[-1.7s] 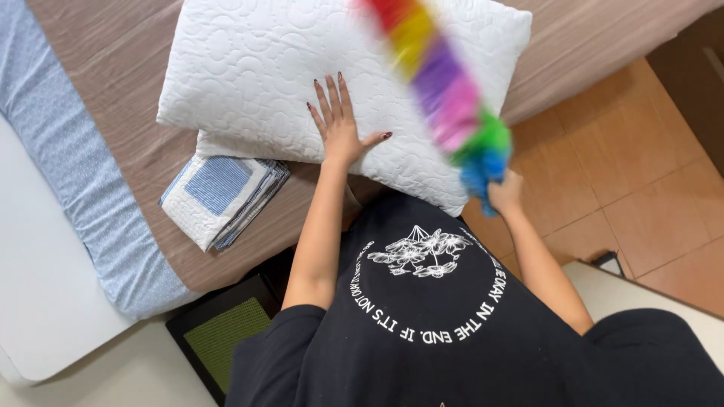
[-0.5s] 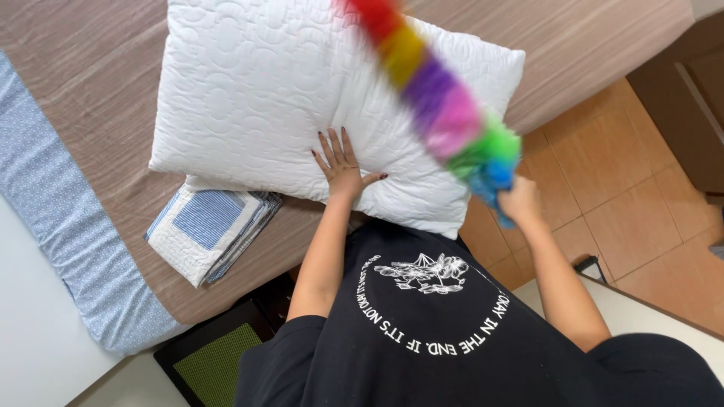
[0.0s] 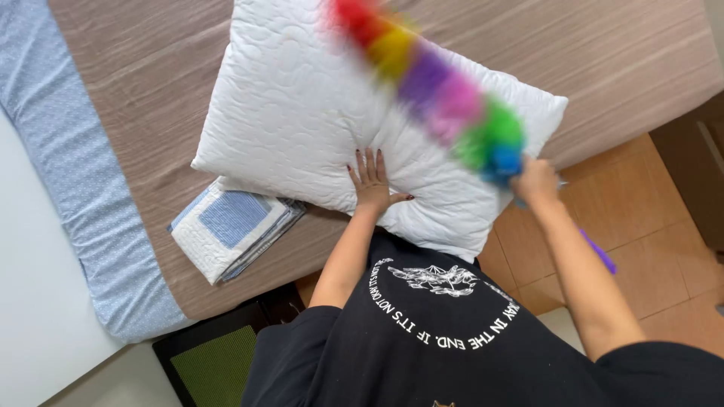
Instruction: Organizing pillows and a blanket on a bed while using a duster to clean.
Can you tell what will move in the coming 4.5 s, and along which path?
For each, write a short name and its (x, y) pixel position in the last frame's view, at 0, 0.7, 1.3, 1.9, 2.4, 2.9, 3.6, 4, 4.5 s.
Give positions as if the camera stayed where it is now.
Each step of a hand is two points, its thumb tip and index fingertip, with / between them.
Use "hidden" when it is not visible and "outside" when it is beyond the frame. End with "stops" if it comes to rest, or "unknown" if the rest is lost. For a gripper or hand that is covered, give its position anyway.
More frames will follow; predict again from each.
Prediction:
rainbow feather duster with purple handle: (466, 113) (499, 38) (451, 61) (377, 135) (345, 90) (332, 100) (526, 80) (610, 134) (535, 156)
white quilted pillow: (368, 127) (363, 129) (364, 129) (375, 111) (373, 123) (372, 128) (358, 119) (373, 114) (386, 121)
left hand: (412, 199)/(375, 150) (412, 200)/(379, 150) (413, 198)/(380, 149) (414, 194)/(380, 151) (418, 193)/(384, 139) (417, 195)/(385, 141) (413, 187)/(376, 134) (419, 181)/(391, 142) (428, 201)/(446, 177)
right hand: (513, 175)/(519, 164) (504, 91)/(509, 97) (480, 133)/(482, 132) (462, 131)/(466, 125) (435, 107)/(436, 100) (426, 93)/(426, 90) (547, 154)/(553, 153) (575, 186)/(575, 193) (526, 176)/(520, 184)

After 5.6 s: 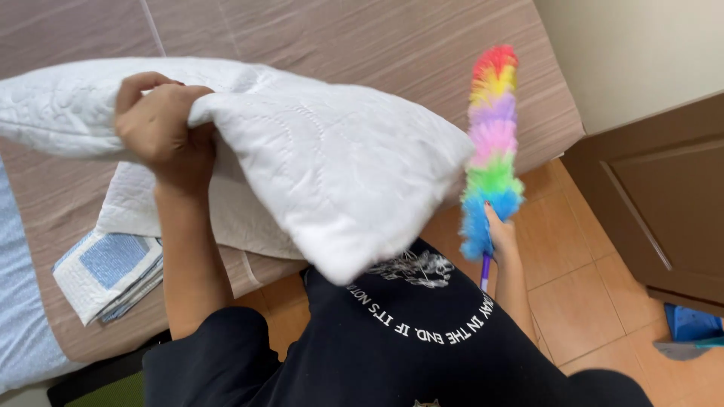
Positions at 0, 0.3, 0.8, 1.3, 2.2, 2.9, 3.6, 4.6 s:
rainbow feather duster with purple handle: (493, 158) (507, 269) (505, 180) (495, 168) (507, 192) (461, 201) (320, 205) (500, 221)
white quilted pillow: (271, 136) (405, 113) (395, 79) (379, 83) (360, 66) (317, 177) (323, 179) (329, 180)
left hand: (206, 83)/(212, 96) (365, 22)/outside (388, 144)/(386, 99) (316, 125)/(296, 119) (340, 49)/(341, 79) (224, 190)/(200, 178) (219, 187)/(193, 189) (214, 196)/(202, 191)
right hand: (486, 204)/(480, 206) (515, 207)/(510, 207) (493, 216)/(490, 223) (484, 210)/(479, 220) (484, 231)/(483, 235) (441, 229)/(440, 240) (368, 239)/(374, 234) (469, 248)/(471, 257)

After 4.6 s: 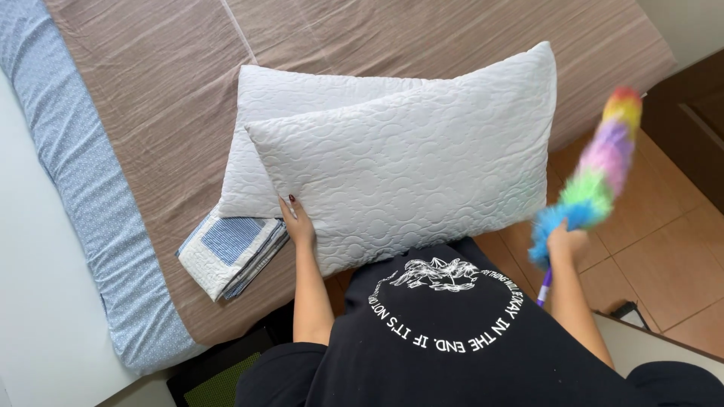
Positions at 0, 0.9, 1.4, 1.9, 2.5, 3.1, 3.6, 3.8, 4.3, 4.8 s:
rainbow feather duster with purple handle: (593, 183) (349, 175) (363, 107) (391, 237) (399, 249) (393, 220) (537, 135) (555, 167) (549, 164) (671, 80)
white quilted pillow: (409, 164) (419, 159) (424, 165) (430, 164) (430, 164) (424, 165) (413, 156) (423, 160) (419, 170) (427, 159)
left hand: (293, 198)/(279, 196) (304, 248)/(308, 247) (320, 263)/(320, 264) (316, 285)/(330, 271) (311, 291)/(334, 274) (322, 263)/(340, 263) (315, 240)/(328, 224) (323, 243)/(322, 235) (318, 200)/(294, 205) (286, 156)/(300, 181)
right hand: (560, 218)/(562, 228) (414, 226)/(409, 222) (417, 183)/(412, 181) (442, 243)/(435, 237) (449, 261)/(445, 254) (463, 244)/(453, 236) (518, 191)/(522, 188) (539, 197)/(532, 199) (516, 201)/(510, 204) (626, 127)/(653, 114)

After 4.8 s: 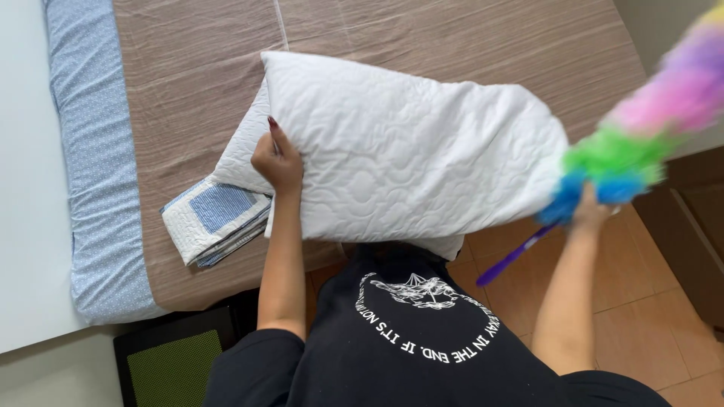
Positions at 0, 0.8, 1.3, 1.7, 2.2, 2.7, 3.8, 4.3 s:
rainbow feather duster with purple handle: (633, 138) (431, 129) (336, 229) (530, 181) (410, 213) (354, 210) (414, 201) (372, 195)
white quilted pillow: (402, 156) (364, 140) (362, 133) (368, 126) (372, 128) stops
left hand: (274, 126)/(283, 153) (325, 242)/(336, 237) (290, 217)/(306, 220) (301, 212)/(319, 227) (309, 225)/(321, 240) (306, 225)/(314, 241) stops
right hand: (589, 172)/(616, 167) (437, 179)/(441, 196) (399, 249)/(398, 241) (499, 211)/(500, 224) (455, 256)/(456, 252) (404, 260)/(405, 250) (454, 238)/(461, 236) (420, 240)/(422, 234)

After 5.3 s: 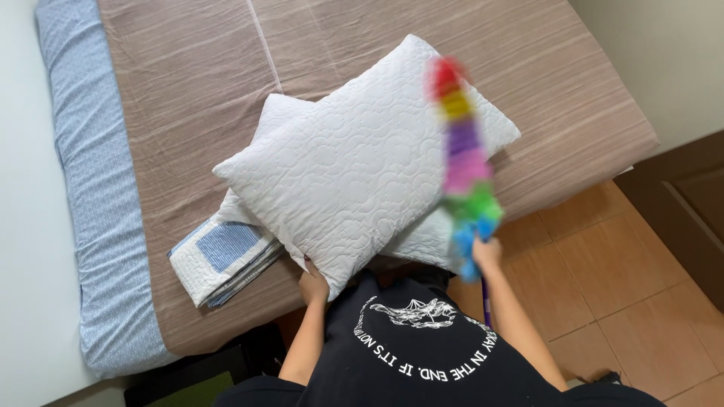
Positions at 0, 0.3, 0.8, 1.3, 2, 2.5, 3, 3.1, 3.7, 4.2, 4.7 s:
rainbow feather duster with purple handle: (469, 183) (431, 174) (459, 179) (399, 212) (433, 198) (411, 206) (506, 182) (449, 183) (476, 182) (500, 198) (381, 243)
right hand: (474, 228)/(479, 243) (440, 234)/(445, 250) (471, 224)/(478, 229) (444, 248)/(444, 241) (470, 243)/(472, 240) (453, 255)/(453, 251) (490, 235)/(488, 247) (472, 247)/(473, 254) (473, 247)/(474, 253) (494, 252)/(497, 259) (436, 265)/(435, 258)

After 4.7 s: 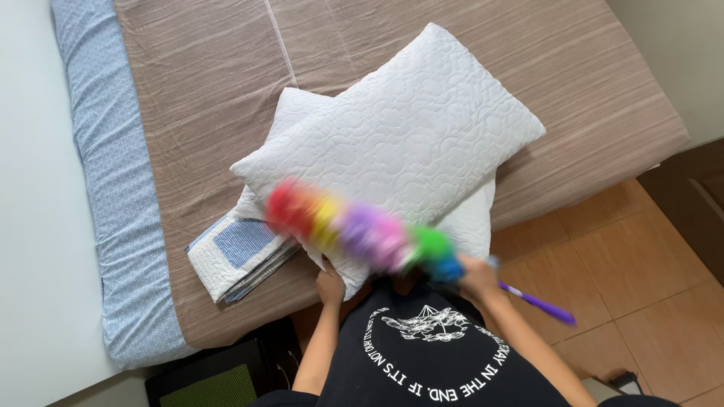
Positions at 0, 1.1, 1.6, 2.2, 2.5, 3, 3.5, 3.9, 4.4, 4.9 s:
rainbow feather duster with purple handle: (396, 242) (504, 179) (386, 221) (472, 155) (421, 186) (412, 151) (559, 89) (370, 181) (421, 132) (329, 208)
white quilted pillow: (385, 153) (387, 155) (396, 148) (384, 152) (387, 150) (377, 144) (384, 145) (394, 148) (379, 167) (374, 162)
left hand: (334, 260)/(326, 255) (352, 216)/(306, 213) (360, 229)/(310, 219) (339, 220)/(295, 218) (339, 221)/(295, 219) (340, 224)/(295, 223) (343, 226)/(298, 223) (343, 227)/(300, 226) (341, 230)/(295, 232) (321, 254)/(296, 261)
right hand: (452, 266)/(451, 259) (520, 243)/(524, 226) (445, 250)/(428, 224) (481, 224)/(481, 221) (470, 215)/(473, 199) (465, 202)/(459, 190) (547, 124)/(549, 127) (435, 211)/(413, 195) (443, 179)/(437, 175) (395, 217)/(377, 207)

